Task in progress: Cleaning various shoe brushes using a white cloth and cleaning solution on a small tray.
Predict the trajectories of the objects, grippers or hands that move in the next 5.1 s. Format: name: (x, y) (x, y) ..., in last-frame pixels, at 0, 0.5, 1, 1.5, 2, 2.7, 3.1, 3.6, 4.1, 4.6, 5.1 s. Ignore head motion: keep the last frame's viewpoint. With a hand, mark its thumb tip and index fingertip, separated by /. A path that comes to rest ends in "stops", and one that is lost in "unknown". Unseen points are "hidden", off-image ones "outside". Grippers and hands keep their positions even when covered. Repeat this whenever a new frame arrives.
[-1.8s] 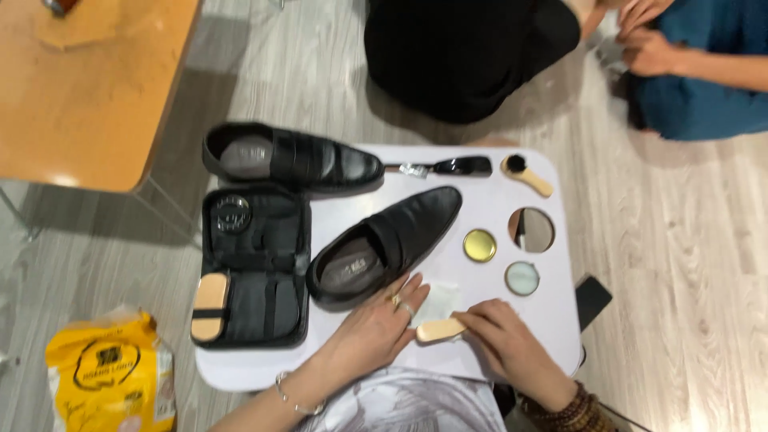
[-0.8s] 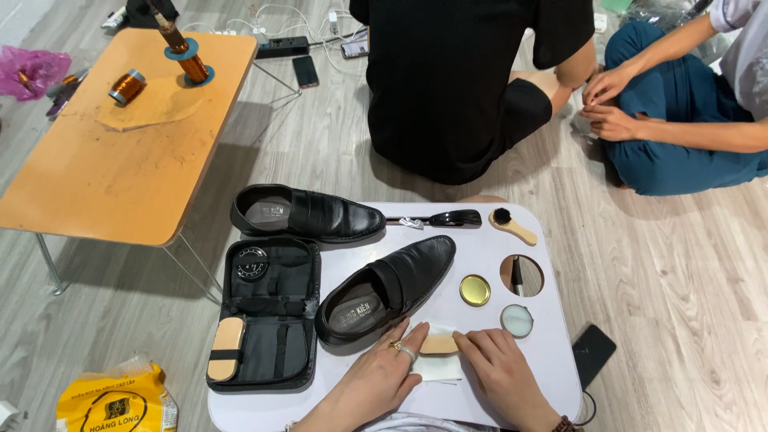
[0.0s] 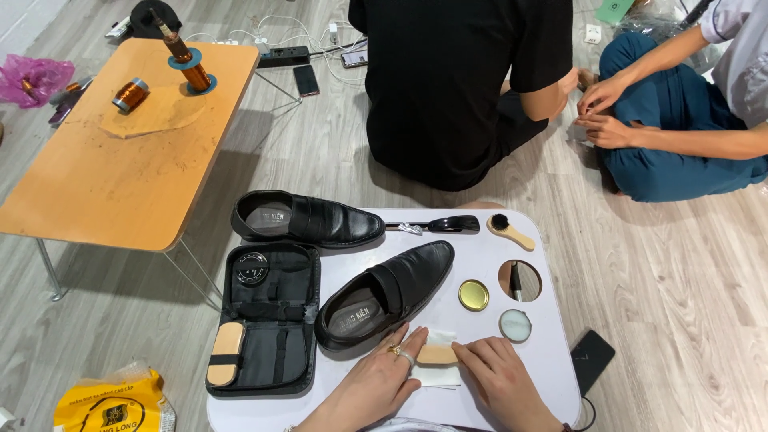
long wooden shoe brush: (450, 354) (452, 357) (455, 374) (451, 354) (450, 361) (454, 362) (452, 362) (450, 353) (449, 363) (460, 375) (455, 357)
right hand: (459, 367)/(453, 348) (463, 368)/(455, 354) (464, 382)/(453, 370) (464, 370)/(452, 345) (461, 372)/(450, 354) (465, 374)/(453, 356) (466, 375)/(453, 353) (467, 369)/(453, 342) (463, 374)/(449, 354) (475, 387)/(457, 363) (464, 372)/(458, 346)

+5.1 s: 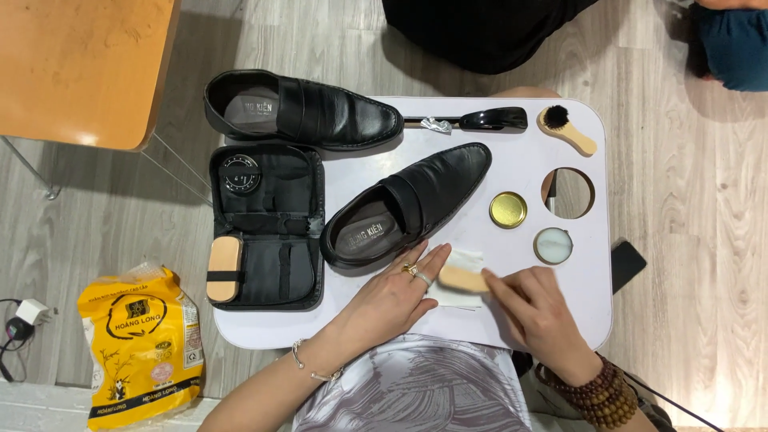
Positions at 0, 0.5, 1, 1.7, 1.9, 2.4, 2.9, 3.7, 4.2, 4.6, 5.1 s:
long wooden shoe brush: (478, 283) (477, 285) (503, 277) (492, 291) (490, 299) (489, 294) (494, 278) (477, 296) (490, 296) (493, 295) (502, 296)
small white cloth: (455, 286) (456, 291) (476, 297) (473, 292) (471, 288) (476, 293) (475, 298) (468, 296) (471, 295) (463, 296) (459, 292)
left hand: (430, 303)/(443, 246) (430, 310)/(442, 252) (443, 310)/(446, 262) (434, 315)/(437, 260) (434, 314)/(439, 264) (435, 314)/(442, 258) (435, 314)/(442, 256) (434, 317)/(442, 261) stops
right hand: (487, 299)/(483, 272) (488, 300)/(480, 275) (525, 294)/(506, 271) (510, 293)/(494, 288) (508, 306)/(488, 290) (512, 306)/(488, 282) (514, 293)/(496, 264) (496, 307)/(476, 282) (518, 309)/(491, 283) (515, 304)/(492, 280) (518, 314)/(507, 283)

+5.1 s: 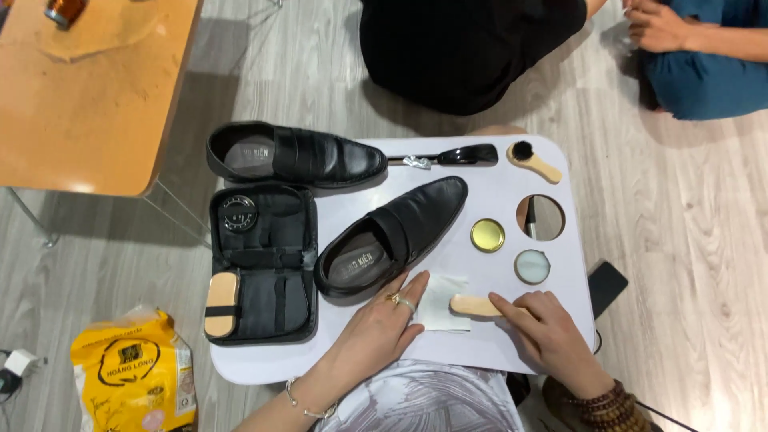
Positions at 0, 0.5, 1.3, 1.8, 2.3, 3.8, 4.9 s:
long wooden shoe brush: (486, 307) (489, 302) (449, 301) (507, 296) (525, 302) (496, 307) (519, 290)
small white cloth: (442, 302) (438, 295) (433, 297) (436, 294) (458, 299) stops
left hand: (417, 328)/(423, 275) (416, 323)/(419, 266) (417, 323)/(418, 264) (414, 325)/(423, 273) (420, 307)/(434, 272) (463, 300)/(470, 287) (419, 280)/(443, 282)
right hand: (501, 323)/(490, 295) (504, 318)/(493, 289) (468, 313)/(451, 287) (524, 314)/(510, 284) (550, 315)/(517, 304) (525, 324)/(500, 306) (551, 308)/(526, 292)

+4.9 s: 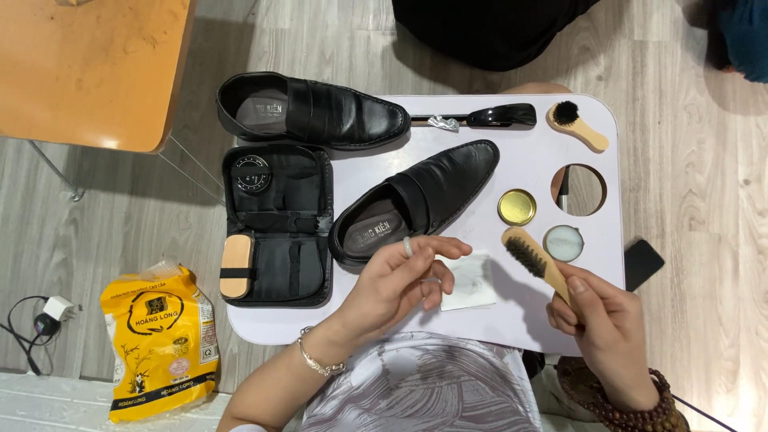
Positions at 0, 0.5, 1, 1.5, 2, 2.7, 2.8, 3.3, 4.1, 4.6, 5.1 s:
long wooden shoe brush: (540, 264) (555, 255) (536, 258) (511, 270) (488, 274) (492, 277) (501, 279) (498, 279) (472, 274) (482, 274) (490, 273)
small white cloth: (467, 281) (469, 279) (469, 281) (462, 258) (456, 260) (469, 267) stops
left hand: (429, 253)/(455, 255) (441, 279)/(448, 244) (435, 278)/(443, 260) (456, 286)/(455, 274) (438, 280)/(432, 240) (444, 290)/(435, 240) (445, 291)/(434, 241) (446, 290)/(437, 238) stops
right hand: (574, 285)/(548, 266) (565, 280)/(539, 258) (554, 282)/(532, 261) (532, 296)/(519, 260) (515, 293)/(494, 257) (513, 293)/(494, 258) (524, 293)/(504, 262) (519, 295)/(501, 262) (497, 290)/(473, 256) (503, 288)/(481, 257) (511, 286)/(489, 258)

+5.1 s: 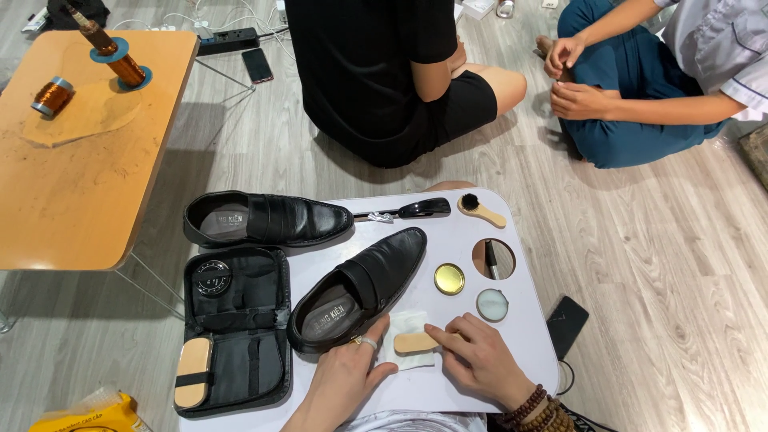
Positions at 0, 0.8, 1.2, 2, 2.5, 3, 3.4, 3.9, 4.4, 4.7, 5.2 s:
long wooden shoe brush: (427, 342) (415, 340) (424, 340) (425, 341) (423, 336) (419, 336) (417, 336) (418, 336) (423, 334) (416, 342) (422, 327)
right hand: (447, 351)/(424, 328) (436, 350)/(411, 323) (443, 351)/(425, 326) (441, 355)/(426, 327) (435, 351)/(424, 318) (434, 350)/(421, 319) (431, 348)/(420, 318) (429, 351)/(419, 321) (439, 348)/(426, 327) (435, 355)/(419, 339) (439, 345)/(427, 323)

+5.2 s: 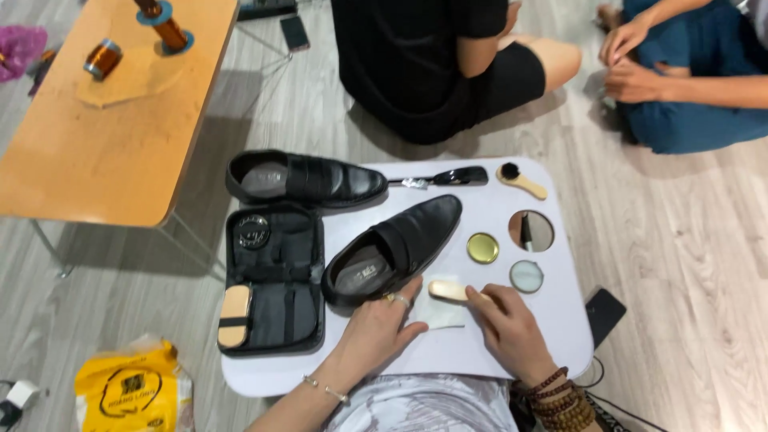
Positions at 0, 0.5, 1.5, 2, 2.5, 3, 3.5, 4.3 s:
long wooden shoe brush: (461, 293) (456, 301) (474, 289) (471, 290) (473, 293) (458, 293) (472, 295) (482, 300)
small white cloth: (438, 305) (435, 298) (438, 293) (439, 292) (432, 296) (436, 296) (442, 299) (424, 317)
left hand: (420, 327)/(414, 276) (421, 321)/(413, 272) (422, 312)/(419, 273) (421, 310)/(424, 297) (416, 319)/(412, 294) (420, 319)/(416, 298) (432, 321)/(432, 293) (421, 343)/(433, 318)
right hand: (476, 311)/(466, 288) (472, 318)/(464, 298) (484, 311)/(489, 293) (486, 314)/(488, 290) (484, 313)/(488, 294) (474, 315)/(471, 289) (484, 317)/(485, 295) (489, 319)/(491, 293)

